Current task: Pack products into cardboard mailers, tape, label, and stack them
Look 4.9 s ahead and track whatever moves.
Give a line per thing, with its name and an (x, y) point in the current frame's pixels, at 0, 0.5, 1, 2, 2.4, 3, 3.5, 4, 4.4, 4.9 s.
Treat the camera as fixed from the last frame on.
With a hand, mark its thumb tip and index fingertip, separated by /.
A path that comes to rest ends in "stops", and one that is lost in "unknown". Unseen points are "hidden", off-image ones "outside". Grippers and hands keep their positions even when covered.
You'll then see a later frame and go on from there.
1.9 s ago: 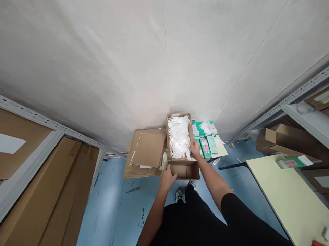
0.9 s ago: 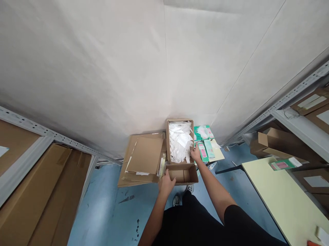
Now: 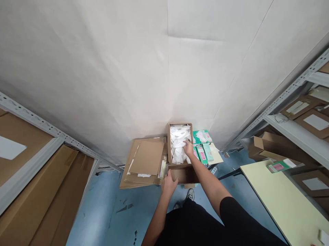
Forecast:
small brown cardboard mailer box: (183, 175) (185, 174) (183, 174) (198, 174) (225, 175) (295, 205) (296, 192) stops
green and pink product carton: (281, 165) (281, 165) (281, 165) (281, 165) (281, 165) (281, 165) (281, 165) (276, 156) (274, 155) (298, 166)
wad of white packing paper: (182, 145) (182, 148) (179, 149) (201, 171) (261, 179) outside outside outside stops
left hand: (176, 178)/(170, 170) (177, 177)/(171, 169) (175, 178)/(169, 169) (190, 176)/(184, 165) (217, 178)/(213, 168) (280, 191)/(281, 184) (291, 182)/(293, 182) (283, 155)/(281, 151) (279, 151)/(279, 149) (292, 150)/(291, 149)
right hand: (184, 146)/(182, 142) (182, 148)/(180, 144) (185, 147)/(183, 143) (193, 176)/(191, 173) (238, 181)/(232, 172) outside (320, 193)/(327, 191) (294, 158)/(288, 158) (293, 157)/(287, 157) (315, 171)/(314, 174)

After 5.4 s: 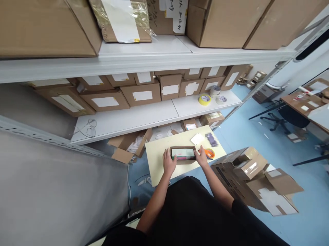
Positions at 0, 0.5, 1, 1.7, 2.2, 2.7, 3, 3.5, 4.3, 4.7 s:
small brown cardboard mailer box: (184, 155) (184, 158) (191, 162) (198, 231) outside outside outside outside outside outside
green and pink product carton: (183, 154) (184, 161) (191, 163) (197, 227) outside outside outside outside outside outside
left hand: (175, 155)/(171, 149) (178, 167)/(179, 159) (189, 173)/(191, 173) outside outside outside outside outside outside outside

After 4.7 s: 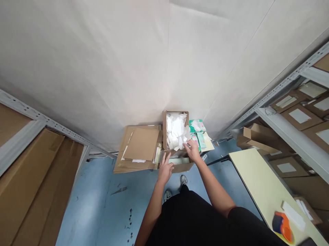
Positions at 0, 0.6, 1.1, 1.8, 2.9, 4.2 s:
small brown cardboard mailer box: (178, 163) (187, 162) (239, 171) (287, 187) (271, 177) (271, 177)
wad of white packing paper: (181, 142) (189, 161) (240, 171) (287, 187) (270, 177) (273, 176)
left hand: (172, 168)/(174, 169) (182, 168)/(184, 170) (228, 174)/(228, 176) (270, 181)/(269, 183) (261, 172)/(266, 173) (265, 170)/(275, 170)
right hand: (184, 144)/(184, 146) (194, 165)/(192, 159) (255, 178)/(254, 169) (305, 202)/(308, 198) (270, 187)/(277, 186) (274, 187)/(287, 187)

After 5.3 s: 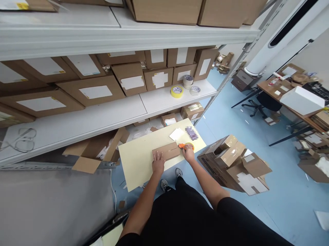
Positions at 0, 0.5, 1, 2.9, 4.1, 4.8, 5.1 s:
orange and blue tape dispenser: (186, 146) (184, 148) (171, 150) (172, 150) (171, 151) (175, 149) (188, 144)
left hand: (164, 160)/(162, 153) (167, 169)/(162, 153) unknown
right hand: (183, 150)/(183, 147) (184, 149)/(185, 148) (178, 150)/(176, 149) (175, 152)/(175, 150) (173, 152)/(173, 150) (174, 149)/(180, 146) (186, 144)/(192, 142)

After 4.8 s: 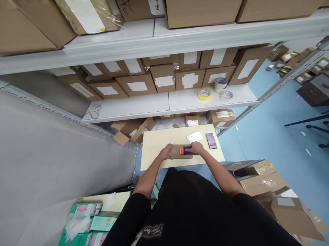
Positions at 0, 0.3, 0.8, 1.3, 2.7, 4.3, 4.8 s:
small brown cardboard mailer box: (180, 152) (180, 151) (180, 151) hidden (164, 148) (166, 148) (163, 151)
orange and blue tape dispenser: (188, 150) (203, 150) (201, 151) (176, 148) (173, 148) (168, 146) (159, 149)
right hand: (185, 150)/(191, 149) (199, 149)/(206, 150) (197, 150)/(204, 150) (173, 147)/(181, 149) (170, 148)/(177, 148) (164, 145)/(173, 146) (156, 148)/(162, 145)

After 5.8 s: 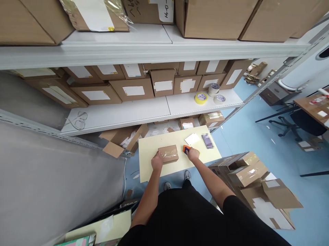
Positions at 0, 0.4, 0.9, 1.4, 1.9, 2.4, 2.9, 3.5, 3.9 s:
small brown cardboard mailer box: (168, 154) (168, 154) (172, 151) (174, 146) stops
orange and blue tape dispenser: (188, 150) (196, 151) stops
white shipping label: (192, 139) (192, 139) (192, 139) (192, 139) (192, 137) (193, 136) (201, 134) (207, 131) (201, 140)
left hand: (159, 153)/(159, 154) (159, 152)/(159, 153) (162, 151)/(163, 149) (173, 147)/(172, 143) (188, 141)/(187, 139) (190, 138)/(189, 137) (198, 135)/(197, 134) (203, 132)/(200, 130) (199, 141)/(196, 141)
right hand: (187, 151)/(190, 151) (190, 153)/(189, 152) (183, 149)/(178, 149) (190, 146)/(189, 140) (194, 141)/(194, 136) (194, 142)/(192, 137) (207, 134)/(207, 136) (215, 130)/(213, 130) (201, 134)/(198, 133)

